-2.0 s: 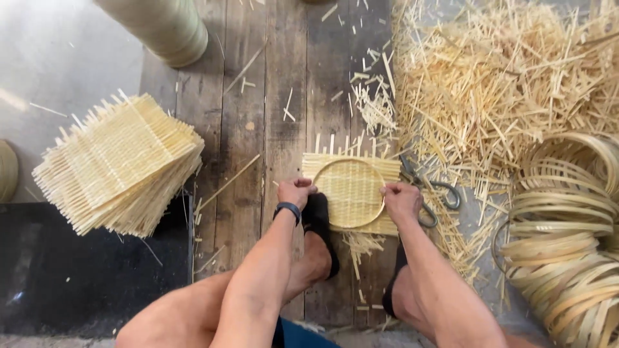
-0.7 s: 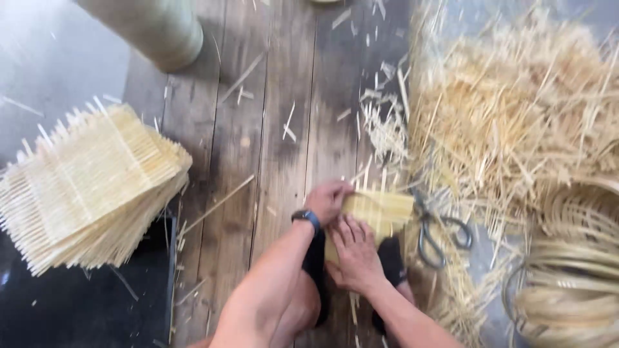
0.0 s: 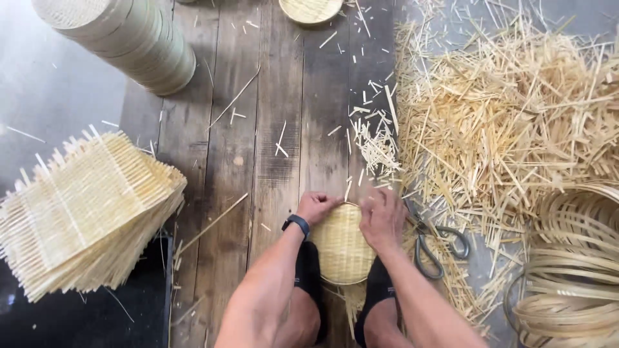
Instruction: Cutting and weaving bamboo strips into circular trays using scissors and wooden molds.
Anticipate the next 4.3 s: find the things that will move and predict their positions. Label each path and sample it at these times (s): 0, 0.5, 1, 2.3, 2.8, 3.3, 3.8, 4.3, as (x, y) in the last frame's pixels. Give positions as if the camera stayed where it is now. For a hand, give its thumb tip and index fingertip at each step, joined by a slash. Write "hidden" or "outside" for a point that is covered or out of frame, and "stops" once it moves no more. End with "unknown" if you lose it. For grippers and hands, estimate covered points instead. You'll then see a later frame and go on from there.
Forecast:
woven bamboo mat for a tray: (343, 243) (343, 240) (357, 233) (364, 241) (369, 243) (371, 240) (369, 242) (365, 245)
bamboo rim hoop: (343, 243) (343, 239) (351, 245) (360, 241) (369, 244) (371, 241) (370, 242) (366, 246)
round wooden mold: hidden hidden (349, 238) (359, 240) (368, 243) (371, 240) (370, 242) (366, 244)
large metal scissors: (428, 237) (428, 237) (428, 237) (408, 239) (420, 235) (412, 232) stops
left hand: (338, 194)/(336, 197) (350, 223)/(331, 208) (351, 275)/(358, 263) (374, 258)/(353, 216) (367, 266)/(377, 220) (381, 260)/(378, 216) (387, 264)/(383, 220) (373, 267)/(385, 227)
right hand: (357, 196)/(359, 187) (364, 197)/(364, 207) (500, 252)/(505, 251) (413, 255)/(436, 242) (422, 249)/(439, 236) (418, 249)/(439, 239) (419, 248)/(438, 238) (414, 245)/(437, 233)

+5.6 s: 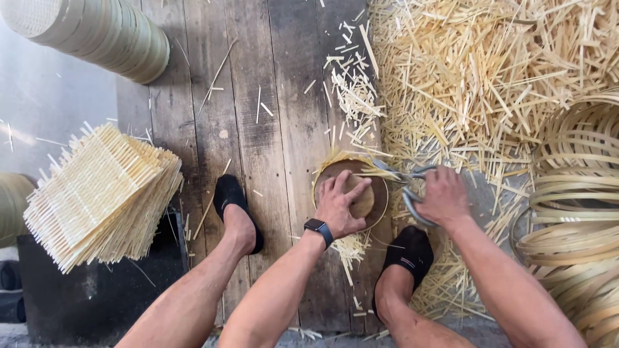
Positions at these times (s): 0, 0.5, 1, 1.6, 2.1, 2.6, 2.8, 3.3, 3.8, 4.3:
bamboo rim hoop: (350, 195) (348, 195) (348, 193) (353, 201) (350, 200) (363, 204) (363, 206) (359, 214) (351, 205) (354, 195)
round wooden mold: (353, 195) (350, 195) (349, 195) (354, 202) (350, 199) (358, 209) (358, 209) (358, 212) (350, 201) (365, 205)
large metal scissors: (406, 181) (403, 180) (403, 179) (400, 181) (435, 175) (453, 179) stops
left hand: (361, 221)/(370, 180) (366, 220)/(357, 173) (364, 217)/(353, 171) (357, 228)/(370, 188) (357, 209)/(345, 172) (363, 171)/(358, 167) (366, 171)/(361, 167) (328, 200)/(327, 202) (331, 222)/(337, 222) (327, 213)/(325, 207)
right hand: (406, 196)/(427, 182) (405, 196)/(429, 177) (406, 192)/(428, 181) (406, 196)/(425, 177) (434, 195)/(456, 193) (389, 199)/(393, 196) (390, 199)/(394, 201) (393, 214)/(394, 216) (378, 223)/(378, 225) (383, 216)/(398, 200)

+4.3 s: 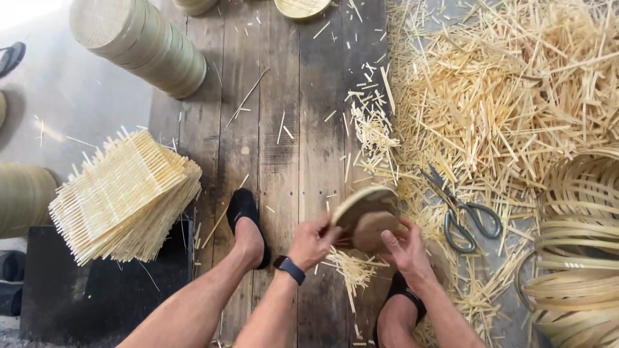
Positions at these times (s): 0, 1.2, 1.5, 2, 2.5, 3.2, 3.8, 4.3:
woven bamboo mat for a tray: (362, 208) (286, 128) (228, 25) stops
bamboo rim hoop: (364, 211) (286, 128) (228, 25) stops
round wooden mold: (371, 225) (406, 248) (377, 245) (351, 225) (351, 221) (347, 217) hidden hidden
woven bamboo mat for a tray: (118, 190) (118, 190) (118, 190) (118, 190) (110, 181) (101, 171) (347, 213) (346, 215)
left hand: (335, 229)/(333, 224) (276, 175)/(272, 176) (364, 231)/(367, 240) (229, 182)/(215, 159) (138, 187)/(135, 183) (114, 177)/(111, 174) (338, 261)/(345, 245) (308, 219)/(302, 213)
right hand: (388, 237)/(403, 224) (424, 258)/(419, 234) (396, 254)/(382, 234) (381, 238)/(375, 234) (381, 236)/(374, 245) (378, 233)/(370, 244) (379, 220)/(381, 211) (375, 218)/(380, 212)

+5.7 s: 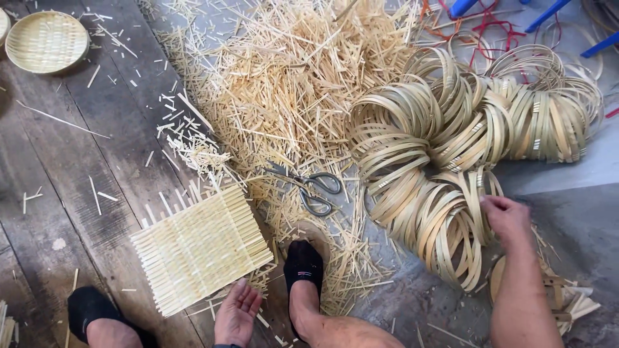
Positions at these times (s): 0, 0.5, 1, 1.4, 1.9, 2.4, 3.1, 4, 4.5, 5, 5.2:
bamboo rim hoop: hidden (512, 174) (237, 217) (218, 320) (178, 257) (161, 266) (199, 264) (206, 262) (207, 262) (201, 254) (200, 255)
left hand: (240, 283)/(242, 284) (270, 285)/(266, 278) (219, 238)/(236, 231) (152, 231)/(173, 282) (90, 248)/(115, 255) (70, 253)/(74, 281) (160, 281)/(157, 279) (173, 281)/(166, 281) (171, 283)/(166, 283) (175, 232)/(178, 228) (174, 231)/(177, 228)
right hand: (482, 200)/(486, 199) (483, 193)/(491, 198) (231, 269)/(247, 248) (190, 269)/(178, 269) (193, 187)/(192, 197) (178, 206)/(194, 228) (229, 240)/(233, 234) (232, 239)/(236, 234) (236, 239)/(240, 232) (198, 303)/(173, 267) (200, 294)/(170, 271)

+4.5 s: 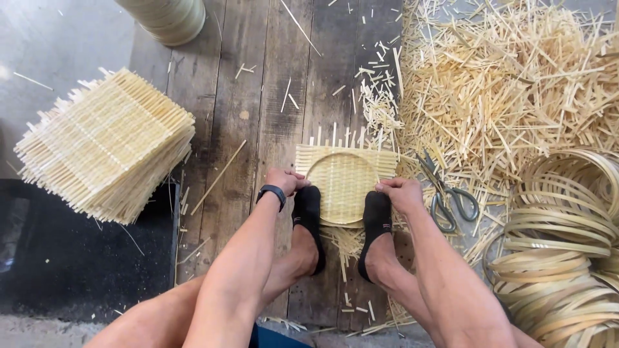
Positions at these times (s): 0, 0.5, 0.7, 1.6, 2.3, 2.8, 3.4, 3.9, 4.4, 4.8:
round wooden mold: hidden hidden hidden hidden hidden (364, 188) (341, 167) (358, 191) stops
large metal scissors: (443, 192) (443, 192) (443, 192) (443, 192) (443, 192) (443, 192) (433, 194) (409, 197) (407, 190) (411, 193)
woven bamboo mat for a tray: (344, 184) (359, 170) (358, 171) (340, 180) (338, 181) (370, 178) (351, 167) (366, 190) stops
bamboo rim hoop: (342, 188) (350, 178) (350, 179) (340, 182) (338, 182) (368, 179) (346, 168) (363, 188) stops
left hand: (307, 183)/(303, 180) (341, 147)/(342, 145) (341, 146)/(342, 145) (340, 141)/(335, 148) (315, 155)/(315, 163) (357, 183)/(360, 159) (370, 174)/(337, 142) (374, 218)/(375, 171) (374, 212)/(373, 167) (361, 216)/(378, 177)
right hand: (378, 186)/(382, 183) (322, 213)/(325, 173) (328, 208)/(325, 174) (361, 138)/(364, 145) (344, 147)/(361, 152) (502, 195)/(509, 197) (437, 221)/(445, 213) (412, 210)/(429, 195) (409, 196)/(427, 190) (413, 202)/(427, 196)

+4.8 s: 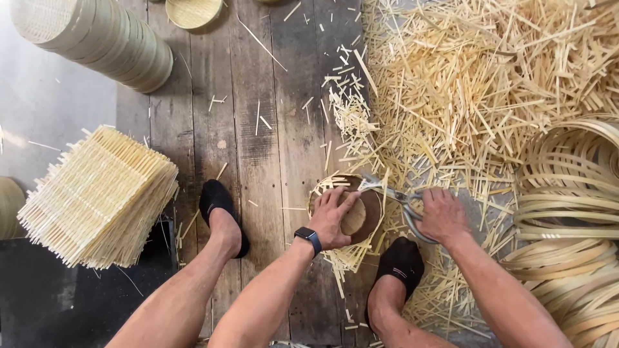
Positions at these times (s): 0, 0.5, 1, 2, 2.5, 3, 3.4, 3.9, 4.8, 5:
large metal scissors: (404, 201) (409, 199) (399, 197) (396, 197) (400, 199) (409, 196) (406, 199) (438, 198) stops
left hand: (346, 238)/(356, 194) (354, 223)/(330, 184) (357, 225)/(344, 184) (355, 225)/(338, 182) (339, 235)/(353, 189) (364, 227)/(345, 182) (355, 237)/(359, 191) (356, 184)/(348, 174) (313, 208)/(310, 207) (314, 209)/(310, 208)
right hand: (406, 212)/(423, 202) (411, 210)/(434, 198) (400, 205)/(419, 191) (398, 204)/(418, 194) (410, 208)/(422, 206) (412, 208)/(431, 210) (411, 212)/(427, 213) (384, 213)/(390, 207) (376, 221)/(380, 219) (377, 219)/(381, 219)

